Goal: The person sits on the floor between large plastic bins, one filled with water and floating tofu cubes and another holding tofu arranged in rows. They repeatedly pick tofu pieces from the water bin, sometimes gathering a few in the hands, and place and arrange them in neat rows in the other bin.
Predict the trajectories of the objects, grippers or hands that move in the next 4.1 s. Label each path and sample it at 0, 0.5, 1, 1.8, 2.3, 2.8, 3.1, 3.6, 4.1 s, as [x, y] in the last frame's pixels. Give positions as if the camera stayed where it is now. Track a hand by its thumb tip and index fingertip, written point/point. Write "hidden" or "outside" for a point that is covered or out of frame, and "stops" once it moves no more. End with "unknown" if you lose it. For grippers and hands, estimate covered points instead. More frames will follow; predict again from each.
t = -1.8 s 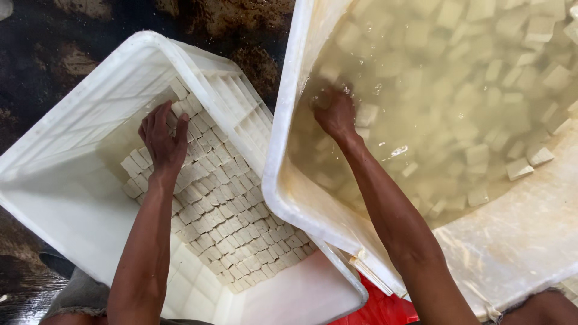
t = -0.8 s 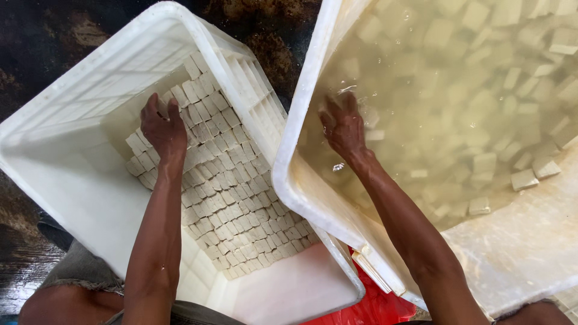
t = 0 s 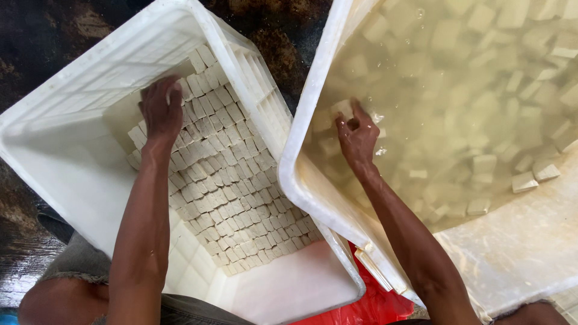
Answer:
handful of white tofu pieces: [343, 110] [352, 108] [363, 107] [184, 57] [191, 57] [183, 62] [186, 59] hidden hidden
left hand: [177, 86]/[174, 75] [200, 88]/[189, 71] [199, 81]/[190, 66] [201, 82]/[190, 73] [209, 88]/[193, 72] [205, 82]/[185, 66] [174, 65]/[174, 68] [195, 63]/[189, 80] [309, 130]/[277, 95]
right hand: [337, 116]/[353, 101] [315, 127]/[318, 123] [377, 105]/[365, 98] [185, 64]/[169, 54] [201, 75]/[176, 59] [191, 90]/[178, 74] [233, 97]/[208, 83] [269, 113]/[246, 105] [409, 91]/[400, 65]

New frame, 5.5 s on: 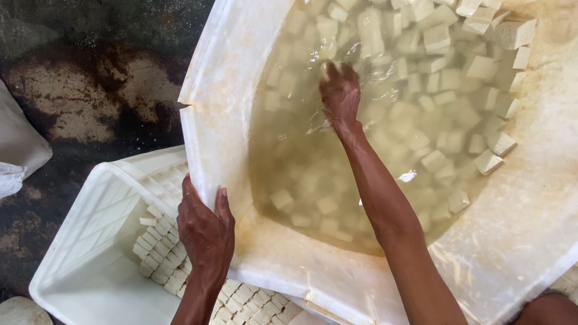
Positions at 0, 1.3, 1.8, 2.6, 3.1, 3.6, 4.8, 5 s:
handful of white tofu pieces: [330, 68] [286, 89] [283, 94] [133, 222] [114, 232] [120, 214] [134, 208] [137, 206]
left hand: [224, 191]/[186, 176] [225, 184]/[189, 167] [226, 180]/[190, 163] [143, 240]/[125, 242] [119, 228]/[143, 213] [142, 231]/[137, 221] [129, 211]/[130, 197] [135, 214]/[138, 202]
right hand: [328, 76]/[326, 57] [274, 91]/[293, 69] [266, 94]/[298, 82] [122, 245]/[124, 200] [115, 261]/[102, 212] [142, 215]/[121, 219] [145, 210]/[139, 201] [139, 208]/[127, 197]

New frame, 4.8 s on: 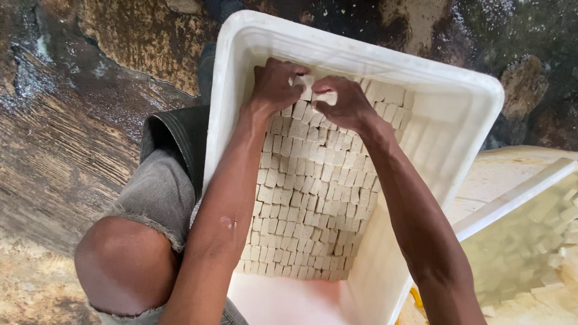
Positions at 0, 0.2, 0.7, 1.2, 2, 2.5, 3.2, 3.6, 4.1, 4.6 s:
handful of white tofu pieces: [307, 87] [310, 90] [306, 89] [322, 102] hidden hidden hidden hidden hidden hidden
handful of white tofu pieces: hidden hidden hidden hidden hidden hidden [416, 250] outside outside outside
left hand: [304, 85]/[315, 73] [299, 90]/[305, 80] [306, 91]/[306, 85] [312, 98]/[304, 75] [306, 112]/[303, 87] [268, 145]/[264, 127] [287, 148]/[281, 130] outside/[453, 321] outside outside
right hand: [318, 107]/[316, 88] [318, 99]/[317, 72] [308, 110]/[308, 85] [353, 142]/[374, 116] [394, 228]/[410, 231] [384, 233]/[392, 236] [410, 251]/[414, 238] outside outside outside

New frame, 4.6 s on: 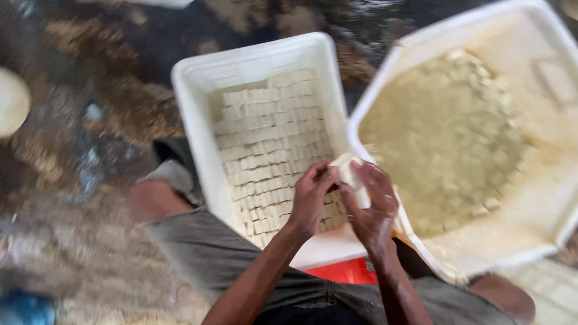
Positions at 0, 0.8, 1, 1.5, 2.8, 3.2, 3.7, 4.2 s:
handful of white tofu pieces: [349, 173] [233, 117] [217, 109] hidden hidden hidden hidden hidden
handful of white tofu pieces: hidden hidden hidden hidden hidden hidden [356, 170] [414, 163]
left hand: [332, 169]/[337, 162] [138, 53]/[142, 49] [137, 49]/[142, 44] [139, 49]/[146, 46] [365, 111]/[354, 101] [365, 110]/[353, 100] [365, 110]/[352, 101] [397, 119]/[386, 96]
right hand: [345, 186]/[355, 164] [215, 112]/[205, 94] [217, 116]/[209, 96] [213, 108]/[211, 89] [370, 170]/[373, 156] [358, 165]/[359, 165] [352, 176]/[355, 159] [405, 164]/[410, 149]

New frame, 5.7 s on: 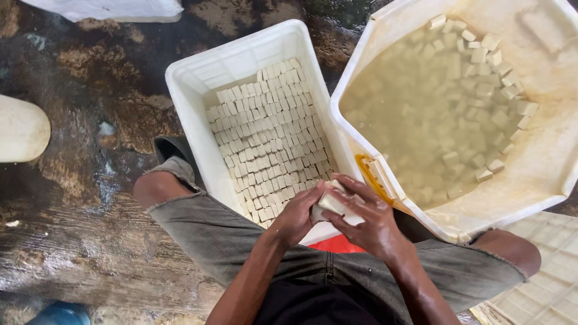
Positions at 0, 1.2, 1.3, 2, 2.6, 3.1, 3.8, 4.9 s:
handful of white tofu pieces: [331, 201] hidden hidden [322, 212] [236, 92] [211, 100] [226, 92] hidden
left hand: [319, 181]/[341, 187] [313, 188]/[336, 201] [304, 194]/[328, 206] [301, 188]/[326, 202] [233, 103]/[212, 92] [245, 109]/[222, 103] [226, 99]/[218, 85] [227, 105]/[224, 106]
right hand: [327, 214]/[326, 185] [340, 281]/[336, 264] [329, 278]/[329, 259] [324, 225]/[324, 199] [238, 103]/[239, 88] [220, 102]/[207, 98] [230, 94]/[224, 88] [231, 104]/[232, 101]

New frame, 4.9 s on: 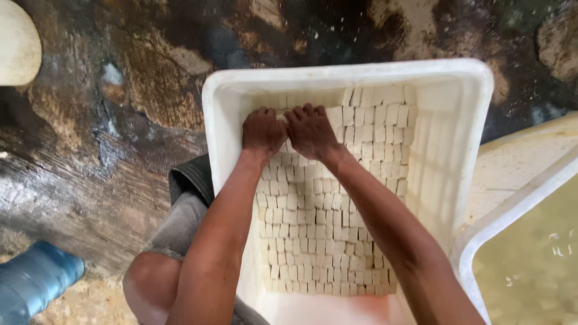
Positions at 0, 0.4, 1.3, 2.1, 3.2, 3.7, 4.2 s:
handful of white tofu pieces: hidden hidden hidden [441, 255] [412, 217] [422, 221] [430, 219]
left hand: [279, 120]/[274, 118] [278, 122]/[274, 113] [508, 241]/[499, 200] [493, 228]/[474, 199] [496, 227]/[474, 197] [504, 227]/[477, 196] [505, 225]/[476, 193]
right hand: [286, 125]/[289, 118] [280, 127]/[285, 103] [448, 285]/[448, 265] [441, 255]/[448, 250] [410, 225]/[423, 209] [412, 225]/[428, 212] [414, 220]/[434, 205]

